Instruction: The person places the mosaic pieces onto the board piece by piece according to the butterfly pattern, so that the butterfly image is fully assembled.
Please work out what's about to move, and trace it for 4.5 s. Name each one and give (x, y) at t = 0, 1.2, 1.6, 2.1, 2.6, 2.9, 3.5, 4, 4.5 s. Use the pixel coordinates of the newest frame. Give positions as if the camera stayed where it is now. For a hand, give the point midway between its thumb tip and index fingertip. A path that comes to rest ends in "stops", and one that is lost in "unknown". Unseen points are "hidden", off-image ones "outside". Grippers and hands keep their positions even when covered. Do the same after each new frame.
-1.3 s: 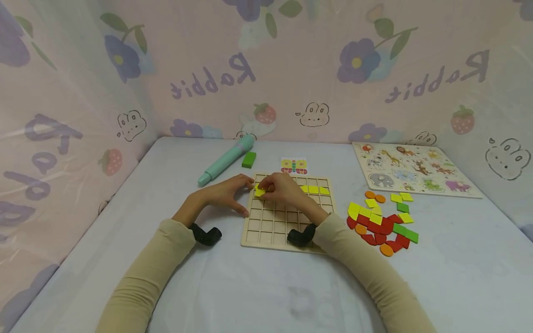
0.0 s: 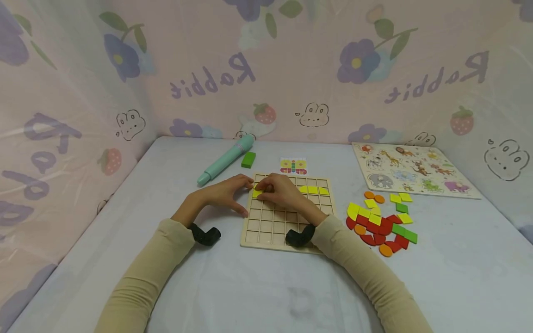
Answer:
orange round tile: (379, 199) (379, 199) (379, 199) (379, 198) (380, 197) (365, 187) (292, 187) (271, 192) (269, 195)
right hand: (258, 194) (343, 188) (376, 193) (383, 200) (383, 199) (367, 190) (293, 191) (269, 194) (268, 196)

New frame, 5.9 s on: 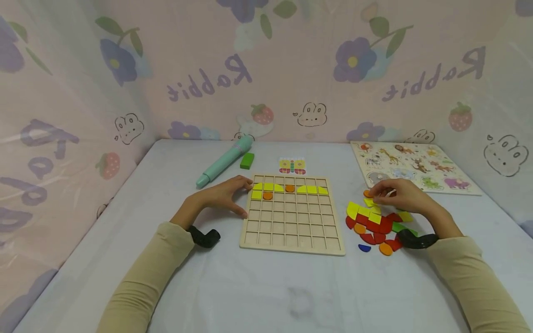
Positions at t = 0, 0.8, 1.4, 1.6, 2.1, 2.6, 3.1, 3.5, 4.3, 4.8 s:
yellow square tile: (370, 202) (368, 200) (334, 189) (309, 184) (280, 194) stops
right hand: (375, 199) (370, 202) (338, 193) (312, 187) (283, 196) (279, 197) (279, 196) (309, 179) (401, 196) (402, 207)

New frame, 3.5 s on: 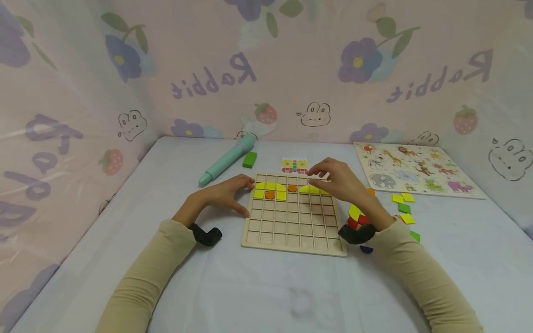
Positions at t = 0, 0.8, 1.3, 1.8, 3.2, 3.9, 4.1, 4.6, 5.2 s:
green square tile: (405, 208) (405, 208) (404, 206) (405, 204) (294, 189) (292, 196) stops
right hand: (312, 180) (405, 198) (405, 209) (409, 208) (296, 192) (292, 197) (293, 198) (325, 184) (408, 192)

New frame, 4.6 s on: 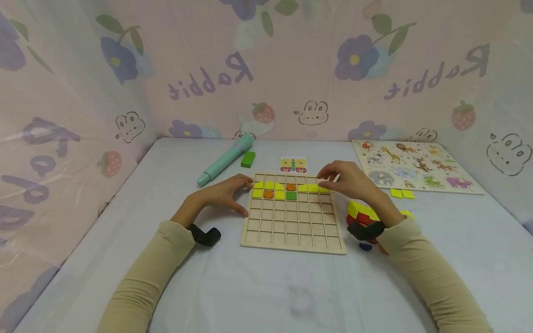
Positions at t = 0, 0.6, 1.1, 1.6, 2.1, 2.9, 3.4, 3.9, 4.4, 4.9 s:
yellow square tile: (408, 194) (408, 194) (408, 194) (407, 194) (407, 195) (325, 181) (305, 192) (302, 196) stops
right hand: (323, 183) (405, 189) (410, 196) (409, 196) (410, 196) (328, 182) (306, 195) (304, 198) (305, 197) (336, 184)

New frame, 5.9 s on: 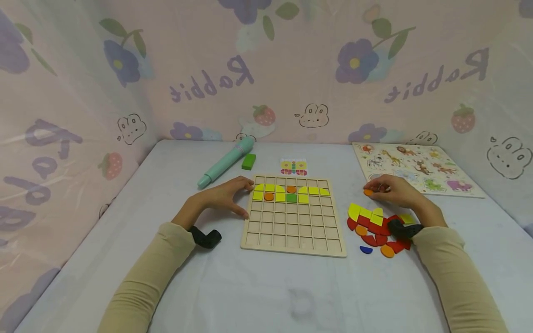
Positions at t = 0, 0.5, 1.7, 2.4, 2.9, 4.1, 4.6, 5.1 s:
orange round tile: (368, 192) (343, 186) (315, 199) stops
yellow square tile: (355, 208) (355, 208) (355, 208) (355, 208) (354, 207) (338, 186) (325, 196) (325, 200)
right hand: (371, 194) (346, 187) (316, 201) (324, 196) (359, 206) (340, 189) (326, 198) (329, 200)

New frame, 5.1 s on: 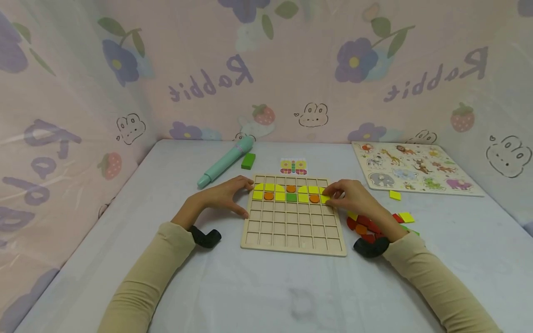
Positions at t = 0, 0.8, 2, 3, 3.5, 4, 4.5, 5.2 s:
yellow quarter-circle tile: hidden hidden (377, 204) (305, 188) (258, 199) (257, 203) stops
right hand: (328, 199) (341, 190) (380, 204) (305, 189) (260, 201) (257, 206) (257, 204) (277, 189)

